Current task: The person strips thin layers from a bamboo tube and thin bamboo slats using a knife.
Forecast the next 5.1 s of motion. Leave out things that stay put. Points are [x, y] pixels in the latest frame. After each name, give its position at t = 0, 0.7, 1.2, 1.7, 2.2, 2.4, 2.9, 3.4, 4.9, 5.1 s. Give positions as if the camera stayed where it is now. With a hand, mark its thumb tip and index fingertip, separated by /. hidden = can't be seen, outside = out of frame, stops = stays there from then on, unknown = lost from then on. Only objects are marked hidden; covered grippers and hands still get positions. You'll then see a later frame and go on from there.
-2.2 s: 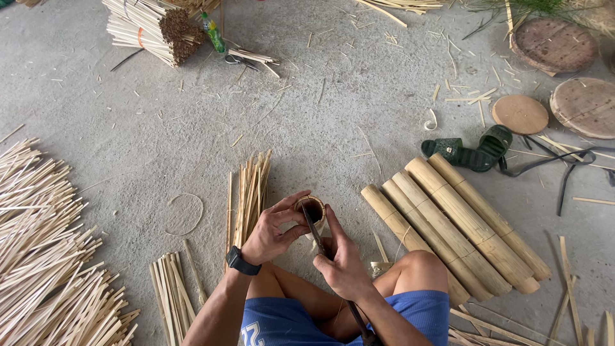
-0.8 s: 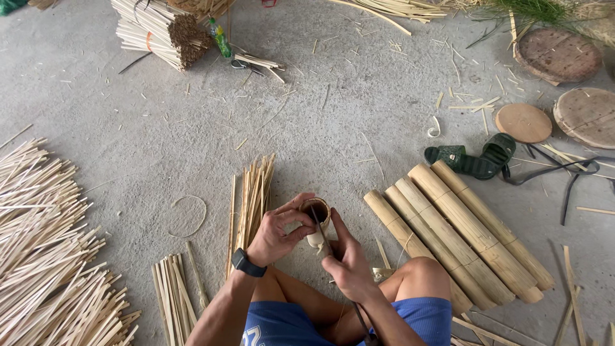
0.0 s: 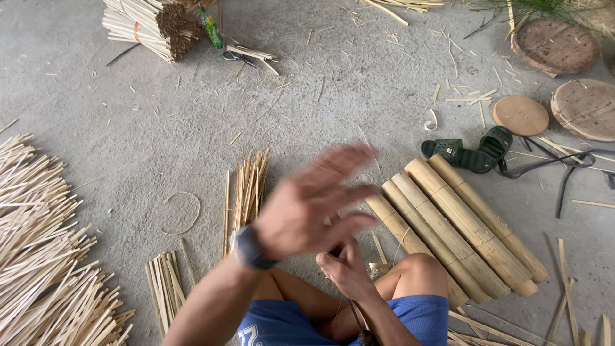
long dark knife: [344, 286] [345, 275] [333, 278] [338, 289] [344, 273] [341, 275] [335, 273] [340, 281] [334, 274] [332, 274]
bamboo tube, split lengthwise: [313, 224] [312, 224] [310, 225] [311, 237] [313, 221] [315, 221] [311, 219] hidden [312, 221] [309, 220]
left hand: [352, 219]/[351, 200] [309, 228]/[309, 222] [306, 234]/[307, 227] [350, 213]/[354, 203] [312, 229]/[313, 221] [313, 229]/[313, 222] [309, 230]/[310, 219] [349, 209]/[345, 193] [309, 230]/[310, 219] [308, 225]/[308, 216]
right hand: [319, 256]/[331, 225] [327, 261]/[333, 213] [319, 263]/[333, 209] [314, 261]/[320, 244] [328, 260]/[332, 213] [325, 257]/[335, 206] [321, 260]/[332, 205] [319, 257]/[329, 222] [320, 257]/[333, 204] [318, 258]/[330, 204]

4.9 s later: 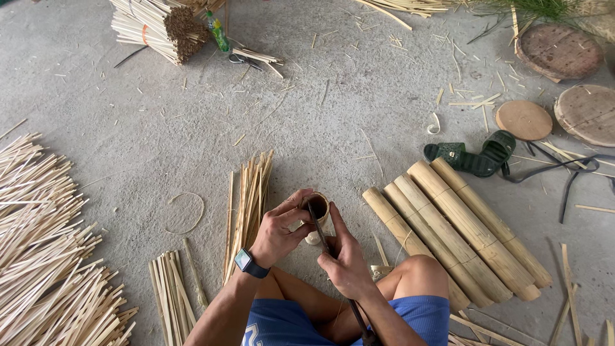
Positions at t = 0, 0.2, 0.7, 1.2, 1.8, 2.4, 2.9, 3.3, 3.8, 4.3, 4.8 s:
long dark knife: [337, 274] [336, 273] [339, 281] [344, 272] [331, 276] [335, 283] [358, 269] [356, 269] [350, 285] [349, 293] [359, 294]
bamboo tube, split lengthwise: [315, 219] [312, 219] [314, 227] [311, 219] [308, 220] [316, 232] [321, 206] [322, 201] [320, 201] [317, 202] [310, 195]
left hand: [313, 228]/[313, 217] [312, 224]/[312, 215] [339, 215]/[337, 200] [313, 228]/[307, 219] [307, 227]/[305, 217] [354, 226]/[351, 209] [338, 205]/[339, 194] [340, 203]/[343, 192] [340, 205]/[342, 193] [340, 205]/[342, 191] [329, 191]/[326, 166]
right hand: [323, 256]/[337, 203] [322, 257]/[334, 202] [317, 256]/[316, 219] [327, 260]/[329, 207] [316, 262]/[329, 207] [313, 258]/[321, 239] [335, 244]/[339, 196] [336, 247]/[344, 204] [328, 252]/[332, 223] [327, 260]/[330, 233] [338, 271]/[337, 238]

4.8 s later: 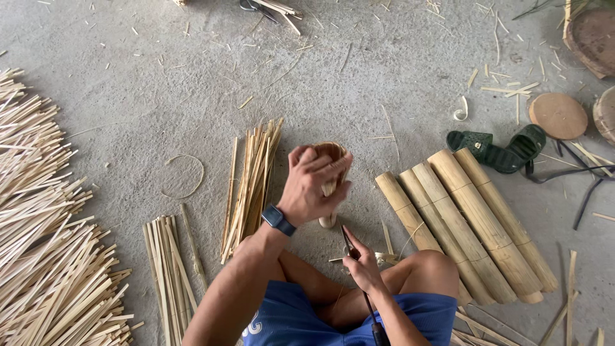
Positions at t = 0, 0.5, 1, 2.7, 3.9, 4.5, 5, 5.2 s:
long dark knife: [363, 286] [353, 274] [345, 273] [489, 306] [505, 314] stops
bamboo tube, split lengthwise: [329, 187] [321, 188] [320, 193] [340, 188] [349, 194] [356, 205] stops
left hand: [351, 184]/[351, 157] [338, 177]/[335, 152] [334, 173]/[331, 153] [359, 172]/[351, 163] [334, 173]/[351, 156] [359, 212]/[360, 194] [364, 221]/[358, 209] [367, 225]/[363, 213]
right hand: [344, 259]/[345, 224] [332, 249]/[338, 211] [330, 248]/[337, 219] [455, 251]/[477, 237] outside [360, 212]/[362, 198] [369, 215]/[372, 211] [374, 218]/[377, 214]

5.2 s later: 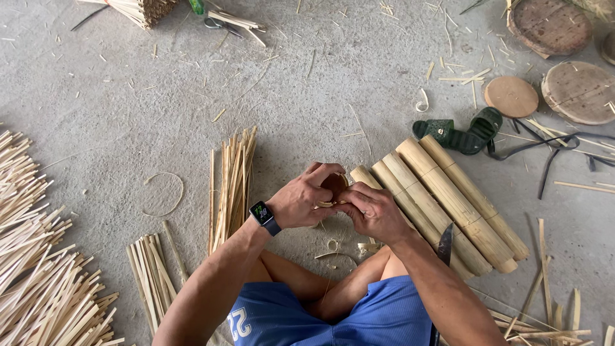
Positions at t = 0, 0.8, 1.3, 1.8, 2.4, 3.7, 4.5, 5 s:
bamboo tube, split lengthwise: [325, 195] [311, 188] [313, 195] [279, 191] [317, 198] [306, 202] [280, 213] [299, 194]
bunch of split bamboo slats: hidden [343, 212] [337, 206] [383, 203] [337, 208] [332, 202] [372, 211] [358, 213]
left hand: [333, 214]/[328, 204] [325, 196]/[312, 181] [327, 209]/[306, 203] [266, 192]/[255, 193] [330, 207]/[323, 194] [328, 196]/[315, 187] [284, 200]/[270, 200] [310, 204]/[294, 181]
right hand: [339, 207]/[340, 202] [331, 199]/[334, 178] [323, 203]/[327, 197] [398, 182]/[404, 180] [320, 205]/[323, 197] [317, 200]/[320, 196] [386, 185]/[392, 183] [347, 202]/[353, 202]

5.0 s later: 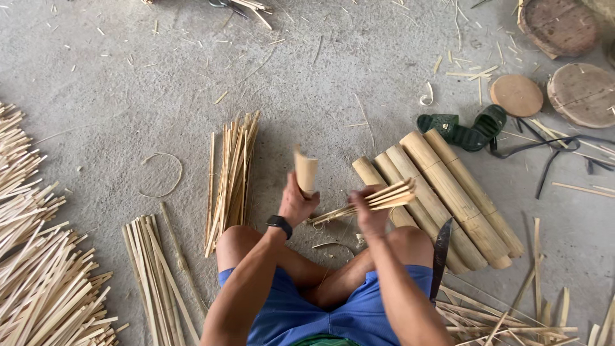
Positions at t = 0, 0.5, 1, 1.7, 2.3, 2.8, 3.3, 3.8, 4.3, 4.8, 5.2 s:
bamboo tube, split lengthwise: [306, 183] [312, 134] [170, 140] [324, 244] [282, 254] [316, 258] [323, 256] [335, 265] [326, 260] [363, 264] [347, 258]
bunch of split bamboo slats: [365, 205] [387, 164] [422, 180] [402, 210] stops
left hand: [316, 193]/[301, 170] [332, 151]/[315, 153] [200, 147]/[203, 165] [325, 234]/[325, 246] [267, 158]/[269, 174] [326, 162]/[325, 182] [319, 176]/[329, 194] [285, 186]/[298, 199] [306, 234]/[314, 253] [209, 191]/[222, 192] [323, 267]/[323, 275]
right hand: [354, 193]/[360, 194] [349, 177]/[357, 182] [413, 162]/[414, 166] [355, 163]/[346, 164] [371, 183]/[360, 198] [330, 180]/[328, 180] [330, 186]/[331, 181] [350, 199]/[352, 201] [318, 234]/[319, 230] [360, 239]/[362, 236] [339, 233]/[341, 229]

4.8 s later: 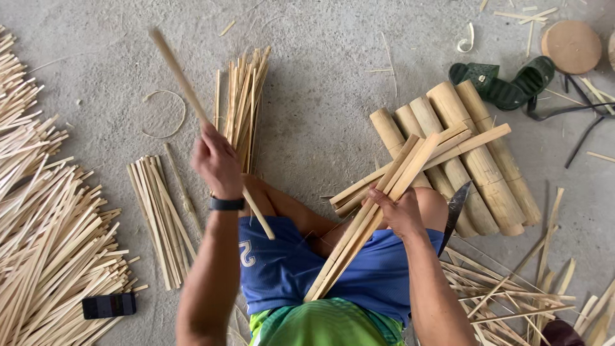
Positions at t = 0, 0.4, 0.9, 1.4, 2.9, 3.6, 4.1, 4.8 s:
bamboo tube, split lengthwise: [370, 217] [353, 210] [361, 212] [367, 213] [361, 233] [378, 190] [307, 166] [252, 122]
left hand: [207, 131]/[222, 133] [328, 217]/[327, 224] [300, 206]/[306, 201] [338, 234]/[331, 229] [295, 129]/[303, 131] [297, 183]/[303, 187] [305, 178]/[310, 175] [256, 157]/[233, 140]
right hand: [370, 192]/[372, 189] [348, 185]/[350, 180] [353, 189]/[355, 190] [364, 183]/[358, 189] [401, 165]/[390, 175] [398, 146]/[395, 150] [389, 155]/[383, 158] [441, 157]/[450, 164]

